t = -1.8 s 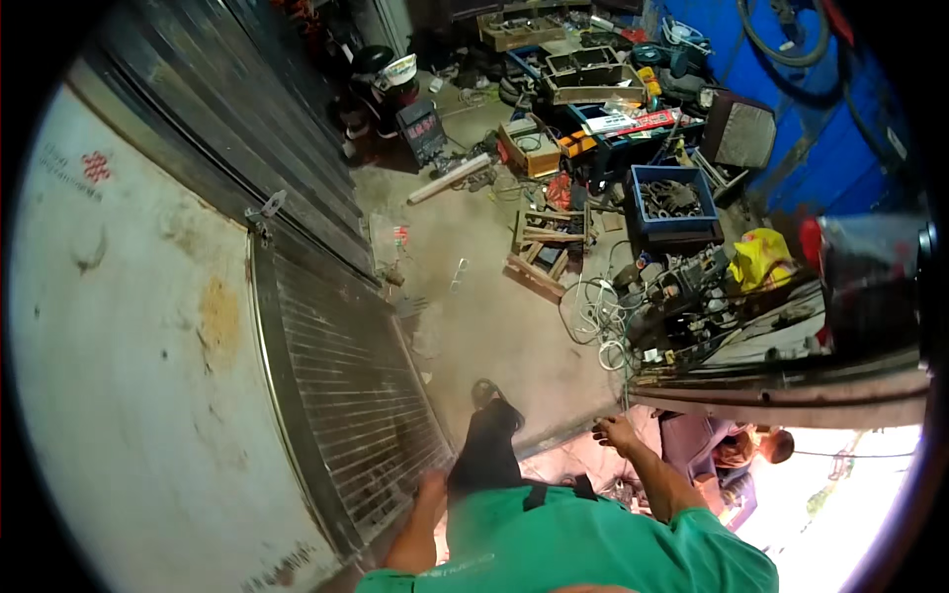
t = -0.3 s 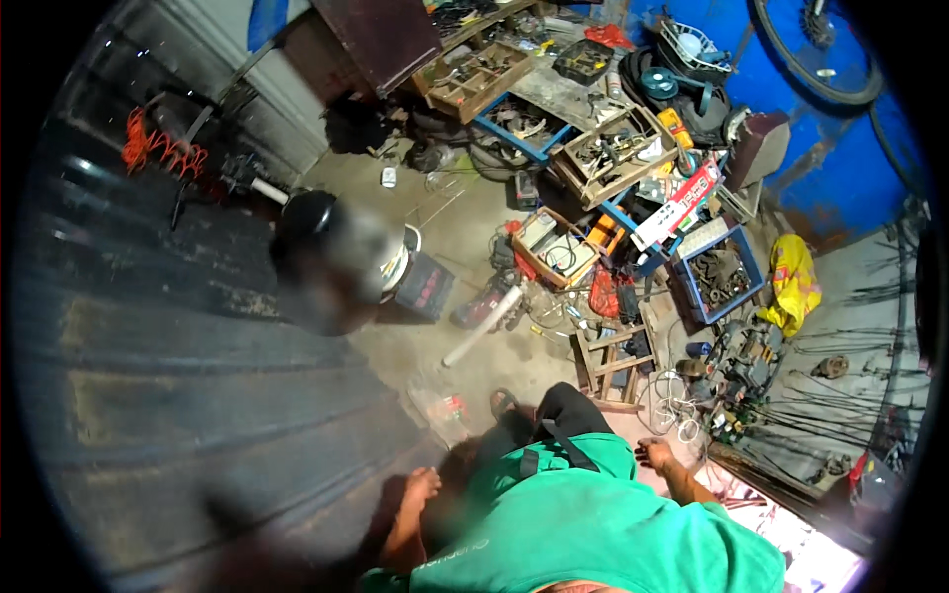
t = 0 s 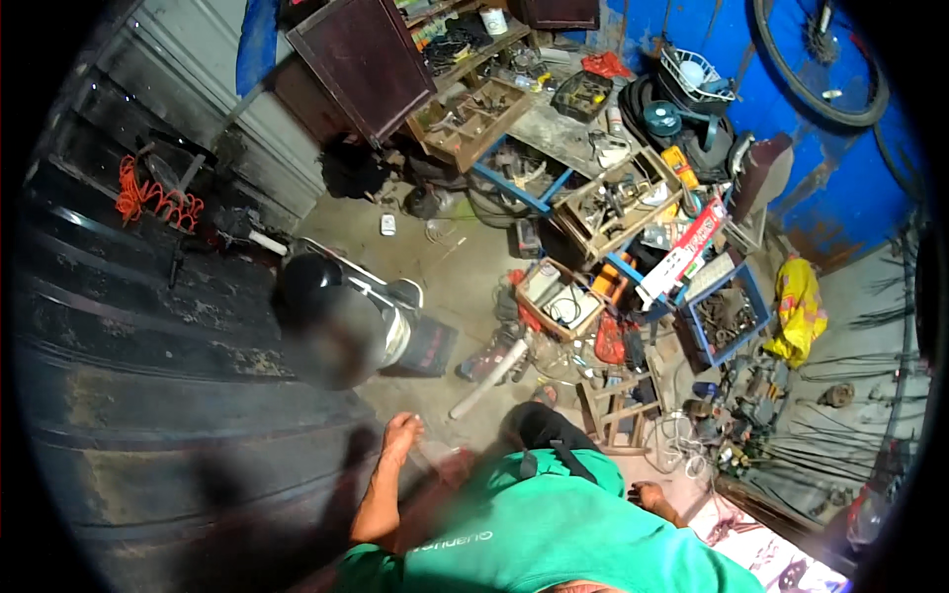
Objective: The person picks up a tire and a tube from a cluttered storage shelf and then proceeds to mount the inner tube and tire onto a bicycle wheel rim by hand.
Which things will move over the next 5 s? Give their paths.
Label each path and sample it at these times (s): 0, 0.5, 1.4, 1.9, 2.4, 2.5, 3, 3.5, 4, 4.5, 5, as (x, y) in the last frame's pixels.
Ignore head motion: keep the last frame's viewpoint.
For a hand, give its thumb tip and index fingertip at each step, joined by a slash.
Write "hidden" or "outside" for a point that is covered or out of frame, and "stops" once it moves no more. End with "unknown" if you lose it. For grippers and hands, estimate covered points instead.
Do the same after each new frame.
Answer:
left hand: (418, 419)/(419, 419) (390, 313)/(393, 314) (396, 152)/(397, 154) (427, 53)/(425, 53) (432, 36)/(430, 35) (431, 31)/(429, 31) (409, 18)/(405, 19) (351, 15)/(354, 17) (339, 19)/(342, 19) outside outside
right hand: (635, 482)/(630, 484) (632, 364)/(626, 367) (574, 68)/(569, 72) (493, 8)/(490, 9) (440, 2)/(436, 2) (440, 4)/(437, 4) outside outside stops

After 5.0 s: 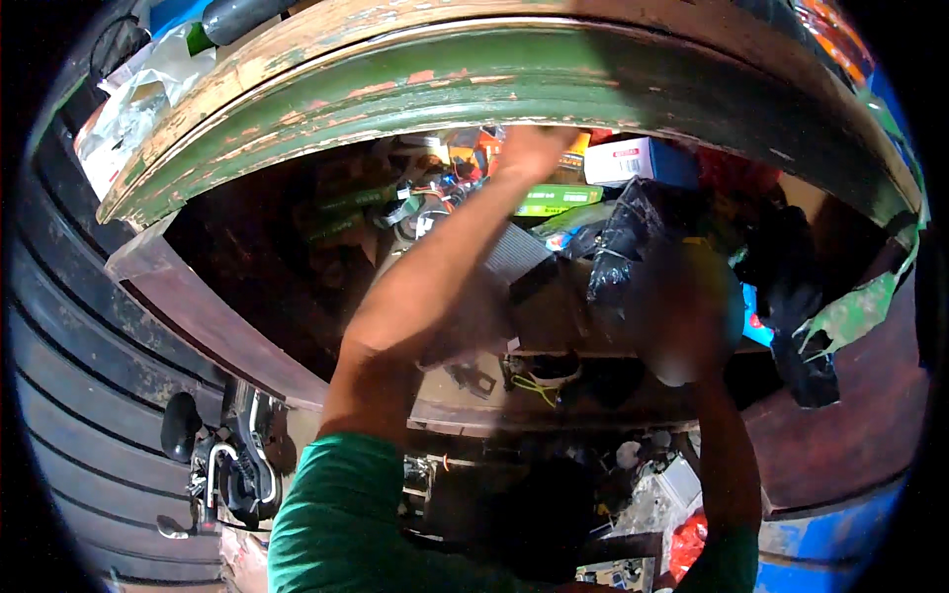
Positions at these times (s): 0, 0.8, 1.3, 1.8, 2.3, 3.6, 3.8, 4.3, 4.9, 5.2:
orange inner tube box: hidden hidden hidden hidden hidden (426, 371) (382, 403) (337, 419) (329, 421) (306, 416)
left hand: (564, 119)/(552, 112) (502, 104)/(491, 96) (519, 120)/(512, 113) (455, 97)/(457, 96) (443, 94)/(449, 89) (361, 366)/(362, 356) (340, 404)/(328, 393) (306, 409)/(298, 397) (294, 413)/(284, 400) (260, 402)/(257, 389)
right hand: (655, 297)/(663, 277) (654, 304)/(657, 287) (666, 300)/(668, 283) (658, 300)/(660, 284) (653, 299)/(656, 280) (537, 400)/(550, 317) (408, 428)/(438, 324) (339, 424)/(349, 356) (324, 420)/(324, 358) (324, 423)/(329, 361)

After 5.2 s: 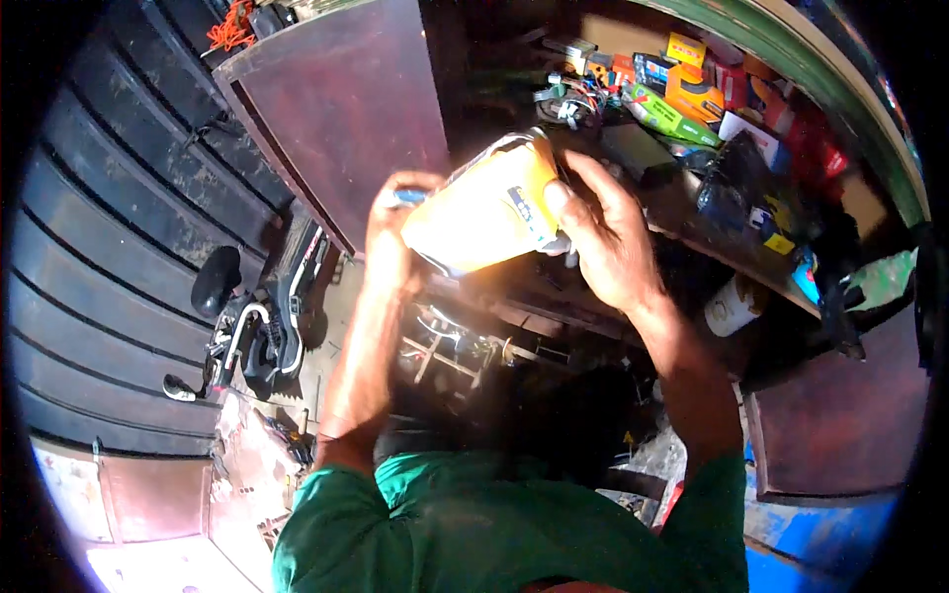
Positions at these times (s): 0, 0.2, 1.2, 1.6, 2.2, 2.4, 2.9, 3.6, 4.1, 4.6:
orange inner tube box: (486, 208) (462, 214) (448, 213) (427, 220) (395, 300) (382, 307) (264, 363) (162, 392) (150, 449) (151, 495)
left hand: (419, 197)/(425, 180) (416, 153)/(431, 139) (446, 141)/(466, 134) (427, 151)/(444, 147) (381, 253)/(388, 246) (363, 280)/(371, 269) (248, 359)/(265, 354) (145, 404)/(156, 391) (139, 452)/(150, 451) (144, 503)/(149, 497)
right hand: (542, 196)/(536, 161) (524, 239)/(520, 190) (485, 280)/(489, 226) (464, 288)/(464, 237) (410, 320)/(412, 290) (393, 327)/(404, 308) (262, 365)/(272, 337) (168, 373)/(174, 371) (148, 434)/(152, 433) (148, 484)/(155, 484)

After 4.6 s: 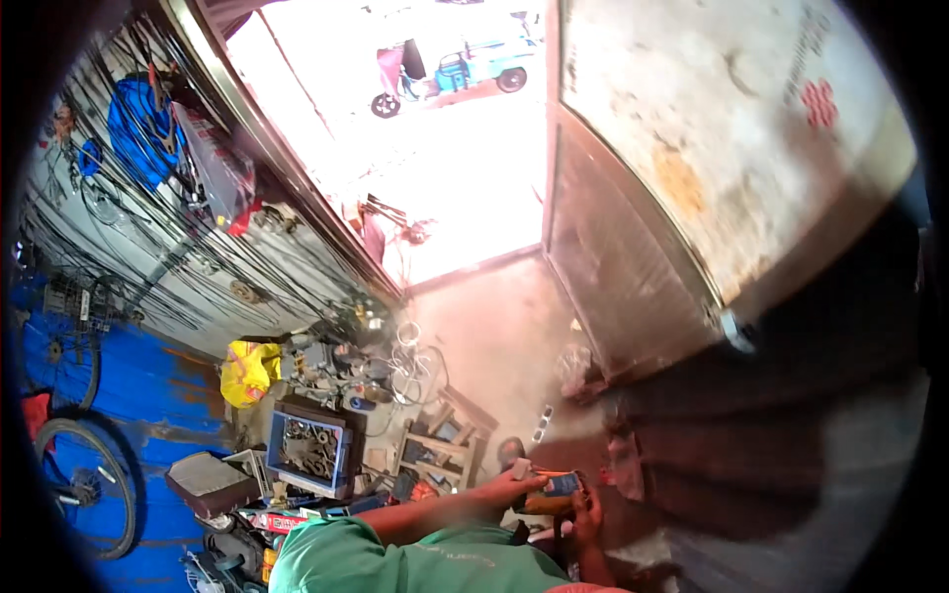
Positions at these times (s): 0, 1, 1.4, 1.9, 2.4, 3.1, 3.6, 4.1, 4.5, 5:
orange inner tube box: (550, 494) (453, 178) (433, 128) (438, 102) (412, 84) (411, 79) (380, 84) (367, 103) (346, 118) (316, 129)
flat black inner tube: hidden hidden hidden (427, 110) (404, 90) (399, 77) (373, 92) (358, 101) (330, 106) (279, 129)
left hand: (546, 478)/(554, 476) (426, 173)/(426, 166) (416, 137)/(415, 123) (425, 103)/(421, 100) (398, 81)/(401, 83) (387, 75)/(386, 73) (374, 95)/(370, 97) (353, 93)/(352, 94) (329, 106)/(328, 107) (276, 130)/(274, 132)
right hand: (574, 492)/(574, 482) (470, 176)/(466, 190) (446, 118)/(444, 128) (443, 99)/(446, 105) (413, 83)/(416, 90) (409, 71)/(409, 76) (380, 78)/(381, 80) (362, 99)/(365, 103) (340, 117)/(343, 119) (314, 125)/(314, 127)

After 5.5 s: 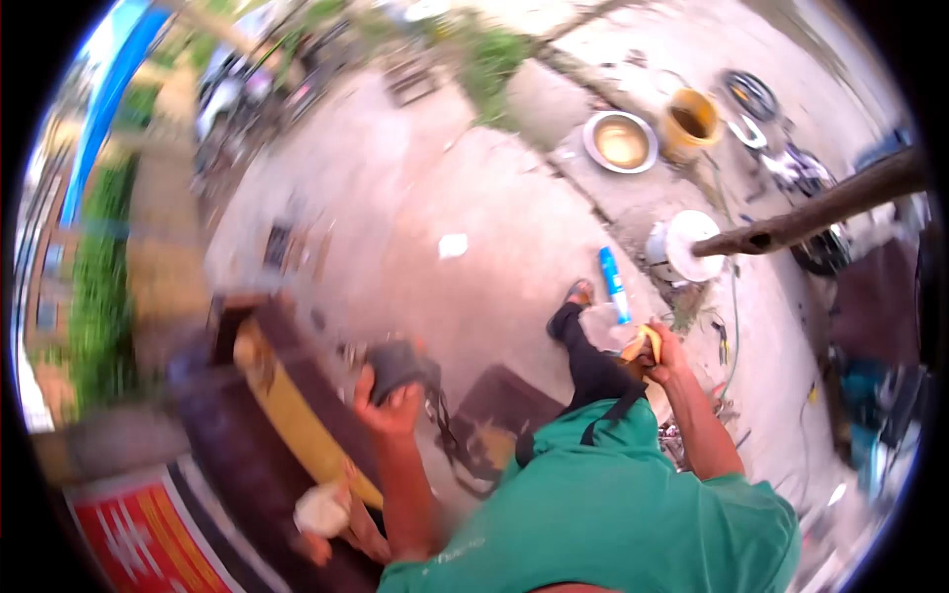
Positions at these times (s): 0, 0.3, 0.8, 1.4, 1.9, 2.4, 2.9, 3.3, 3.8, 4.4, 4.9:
orange inner tube box: (638, 347) (660, 241) (653, 134) (641, 39) (704, 43) (730, 42) (714, 14) (728, 18) (718, 31) (719, 53) (719, 53)
flat black inner tube: (408, 378) (448, 143) (446, 43) outside outside outside outside outside (764, 26) (747, 85) (745, 85)
left hand: (366, 366)/(378, 350) (392, 170)/(397, 159) (398, 36)/(399, 37) outside outside outside outside outside (770, 19)/(769, 21) (749, 72)/(752, 76) (745, 77)/(747, 78)
right hand: (659, 319)/(644, 329) (678, 218)/(670, 227) (677, 130)/(669, 134) (663, 42)/(653, 38) (716, 49)/(709, 43) (736, 47)/(731, 39) (722, 19)/(719, 14) (726, 14)/(728, 17) (719, 24)/(719, 33) (729, 78)/(732, 84) (726, 74)/(725, 79)

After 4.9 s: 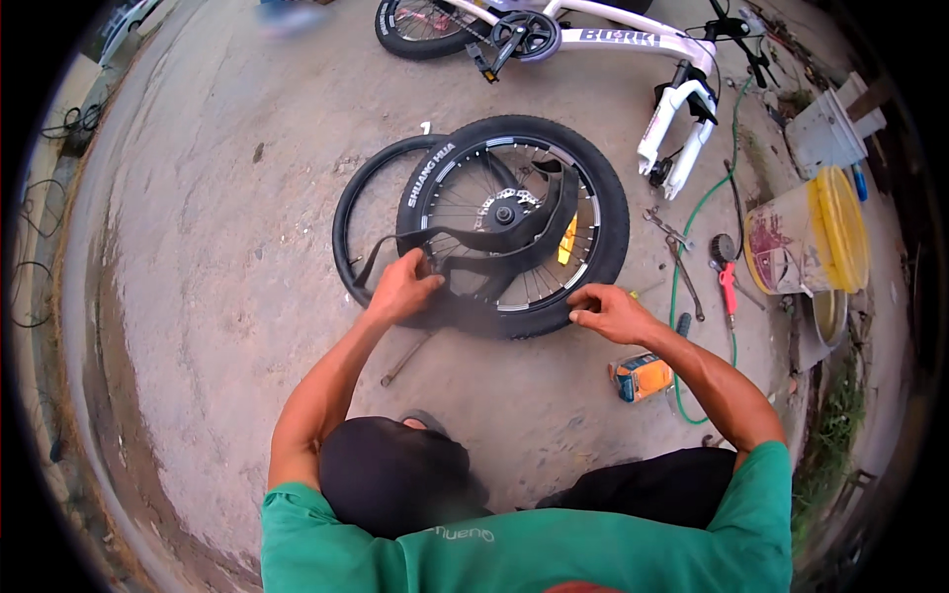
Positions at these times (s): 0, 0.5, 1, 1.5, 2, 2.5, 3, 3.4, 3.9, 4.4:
flat black inner tube: (482, 255) (518, 249) (526, 262) (501, 231) (485, 247) (504, 255) (515, 258) (509, 264) (509, 271) (508, 276)
left hand: (440, 282)/(424, 278) (553, 342)/(564, 310) (479, 263)/(469, 234) (336, 246)/(330, 243) (538, 319)/(550, 297) (514, 297)/(515, 294) (513, 298)/(513, 288) (515, 312)/(518, 301) (518, 318)/(520, 308) (520, 315)/(522, 310)
right hand: (571, 318)/(572, 306) (557, 323)/(546, 303) (597, 317)/(579, 288) (608, 260)/(604, 247) (544, 312)/(538, 278) (526, 319)/(531, 306) (528, 325)/(534, 315) (530, 333)/(537, 325) (531, 341)/(536, 330) (532, 345)/(534, 333)

